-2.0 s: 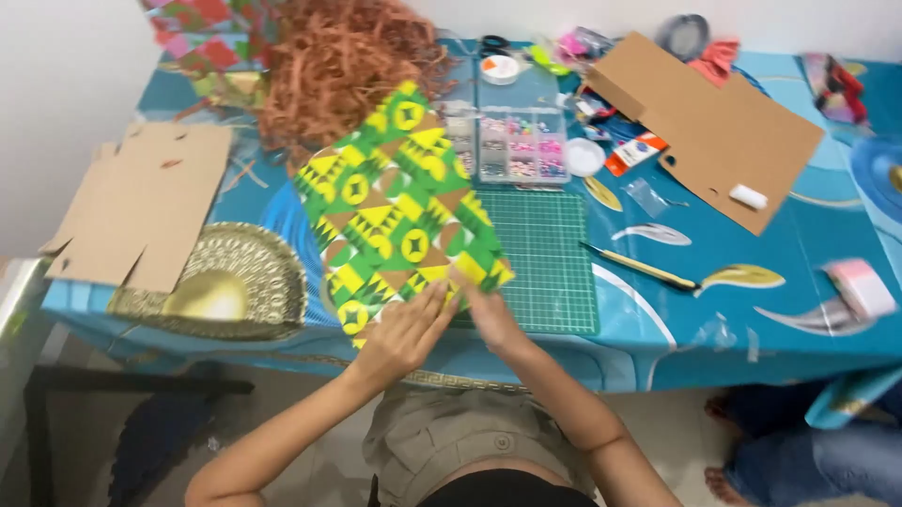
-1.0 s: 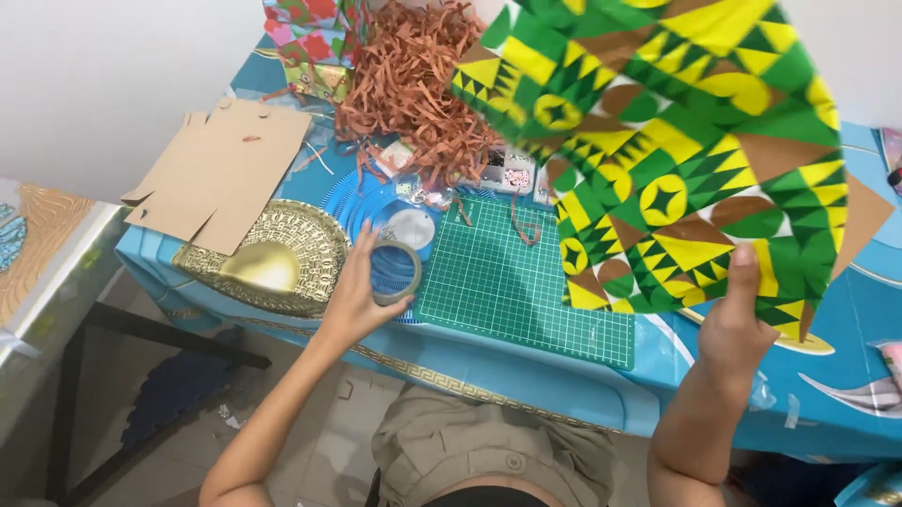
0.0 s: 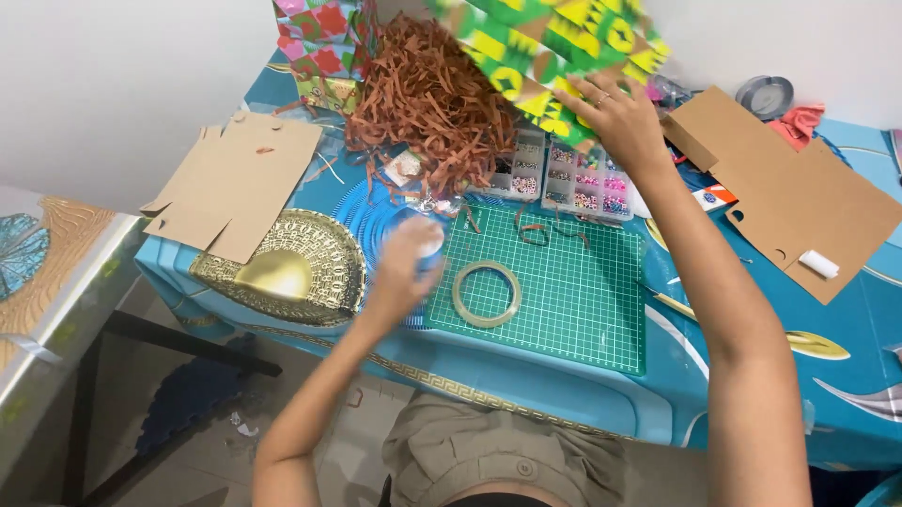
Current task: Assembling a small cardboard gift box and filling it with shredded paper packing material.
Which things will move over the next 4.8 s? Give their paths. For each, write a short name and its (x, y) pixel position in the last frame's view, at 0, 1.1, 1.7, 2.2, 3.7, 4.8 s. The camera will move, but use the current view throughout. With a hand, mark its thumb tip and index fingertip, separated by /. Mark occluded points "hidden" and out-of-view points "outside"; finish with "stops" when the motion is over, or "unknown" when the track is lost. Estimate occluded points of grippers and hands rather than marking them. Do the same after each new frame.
green and yellow patterned wrapping paper: (557, 49) (636, 94) stops
roll of clear tape: (486, 294) (486, 294) (486, 294) (477, 276) (357, 233) (357, 233)
tan foldable cardboard box: (237, 183) (245, 172) (392, 148) (665, 244) (558, 268) (548, 262)
left hand: (443, 258)/(443, 229) (268, 208)/(264, 196) (434, 369)/(448, 356) (487, 312)/(492, 304) (454, 324)/(436, 283) (458, 344)/(426, 316)
right hand: (604, 114)/(556, 90) (357, 228)/(341, 190) (449, 184)/(434, 104) (715, 301)/(732, 279) (626, 354)/(671, 316) (650, 348)/(634, 333)

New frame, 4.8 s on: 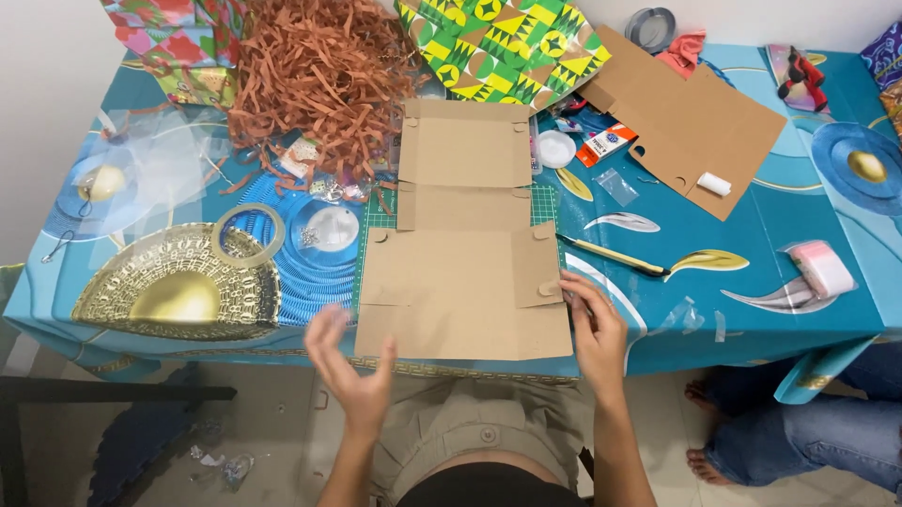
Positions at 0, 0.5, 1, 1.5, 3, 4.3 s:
tan foldable cardboard box: (462, 232) (463, 238) (472, 225) (509, 217) (472, 221) (475, 246)
left hand: (387, 334)/(346, 313) (539, 350)/(530, 342) (497, 308)/(490, 313) (517, 293)/(505, 310) (488, 306)/(495, 310) (452, 349)/(451, 342)
right hand: (574, 296)/(558, 284) (562, 304)/(547, 300) (535, 308)/(531, 315) (514, 308)/(512, 318) (515, 298)/(507, 307) (495, 338)/(503, 312)

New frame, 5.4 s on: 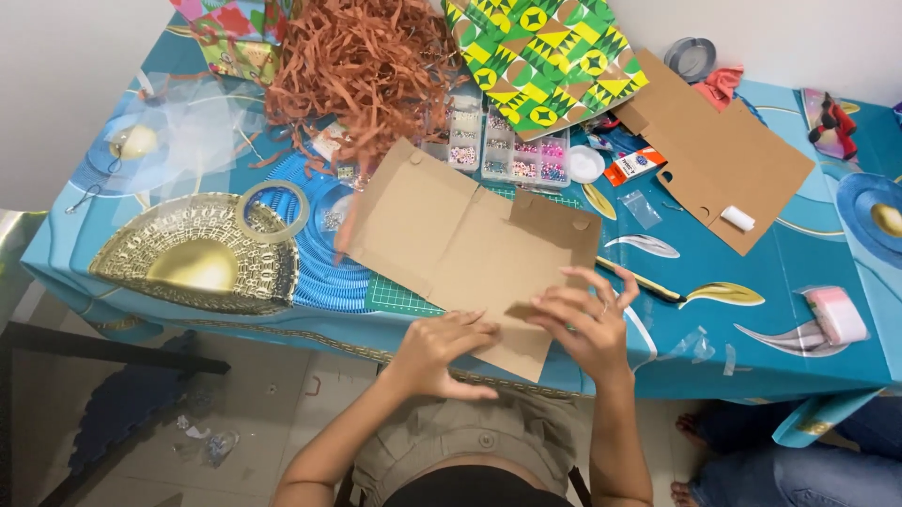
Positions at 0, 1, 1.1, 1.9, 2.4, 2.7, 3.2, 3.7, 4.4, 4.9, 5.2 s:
tan foldable cardboard box: (472, 251) (471, 234) (471, 233) (470, 233) (469, 234) (448, 251) (446, 253) (419, 280) stops
left hand: (501, 402)/(499, 345) (517, 302)/(531, 290) (518, 307)/(534, 296) (520, 315)/(539, 308) (523, 316)/(541, 313) (518, 324)/(546, 319) (515, 325)/(546, 320) (518, 323)/(531, 314) (524, 321)/(530, 316) stops
right hand: (530, 313)/(533, 305) (535, 346)/(520, 355) (543, 344)/(528, 350) (543, 310)/(538, 327) (546, 308)/(541, 319) (544, 322)/(540, 332) (539, 324)/(532, 337) (539, 316)/(534, 323) (533, 315)/(527, 325) (540, 315)/(532, 327) (533, 323)/(531, 335)

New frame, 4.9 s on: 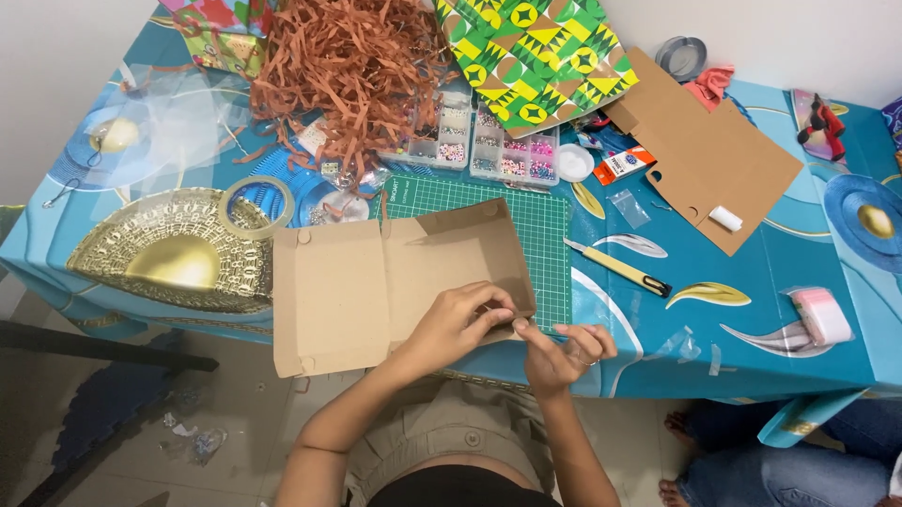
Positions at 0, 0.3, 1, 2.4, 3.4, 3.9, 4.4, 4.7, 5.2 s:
tan foldable cardboard box: (402, 282) (402, 283) (399, 286) (386, 288) (381, 289) (380, 280) stops
left hand: (508, 314)/(512, 310) (507, 316)/(514, 315) (508, 302)/(514, 306) (493, 328)/(511, 325) (483, 322)/(507, 318) (488, 311)/(496, 304) (491, 306)/(497, 307) (492, 312)/(496, 314) (486, 316)/(503, 302)
right hand: (527, 315)/(519, 327) (520, 323)/(517, 335) (515, 317)/(513, 323) (515, 322)/(512, 335) (506, 321)/(502, 331) (510, 307)/(506, 320) stops

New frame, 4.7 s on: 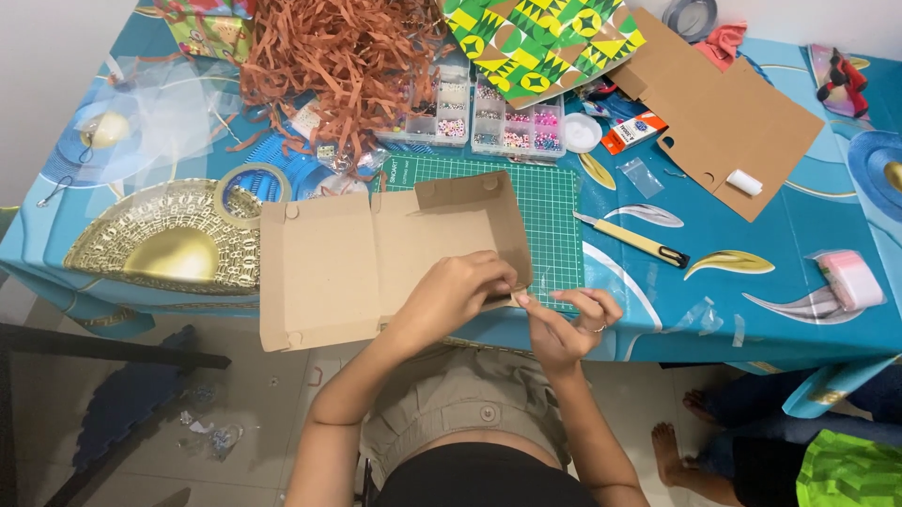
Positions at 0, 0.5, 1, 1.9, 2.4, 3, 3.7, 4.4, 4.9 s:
tan foldable cardboard box: (393, 256) (390, 258) (391, 258) (410, 248) (415, 248) (415, 245) (413, 246) (423, 238) (435, 236)
left hand: (507, 286)/(512, 288) (502, 290)/(519, 275) (501, 289)/(526, 280) (414, 314)/(421, 308) (425, 292)/(433, 288) (430, 350)/(436, 273) (408, 326)/(408, 307) (423, 274)/(419, 280) (472, 284)/(468, 286)
right hand: (527, 288)/(522, 301) (526, 285)/(520, 294) (518, 293)/(523, 292) (487, 294)/(494, 280) (478, 300)/(473, 318) (475, 289)/(465, 297) (473, 293)/(465, 300) (495, 289)/(488, 303) (482, 296)/(470, 312)

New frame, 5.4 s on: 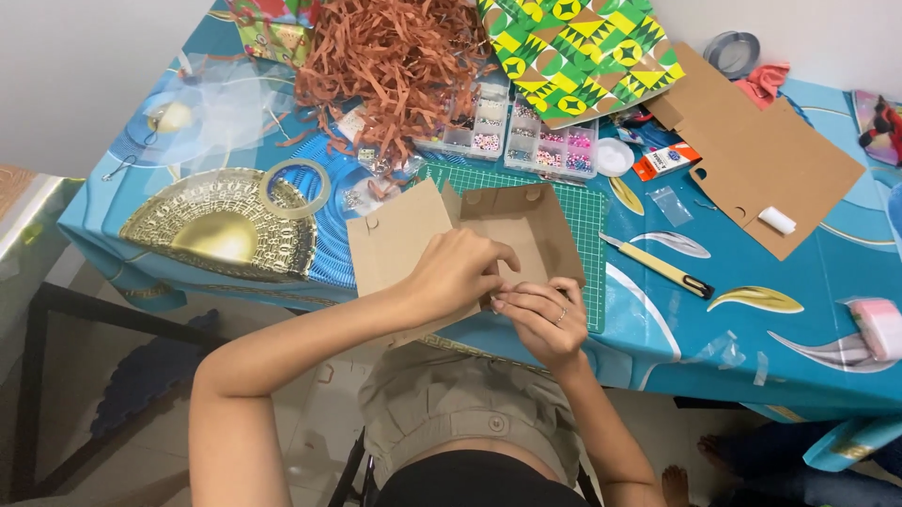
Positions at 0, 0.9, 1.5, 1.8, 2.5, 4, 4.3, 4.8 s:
left hand: (502, 282)/(510, 274) (487, 319)/(525, 270) (482, 298)/(485, 275) (483, 294)/(483, 289) (510, 334)/(499, 328) (416, 333)/(405, 225) (404, 336)/(389, 200) (518, 235)/(548, 224)
right hand: (501, 290)/(495, 303) (510, 288)/(524, 287) (508, 287)/(503, 268) (506, 288)/(501, 270) (505, 291)/(496, 285) (586, 259)/(575, 248) (558, 252)/(557, 232) (518, 254)/(531, 253)

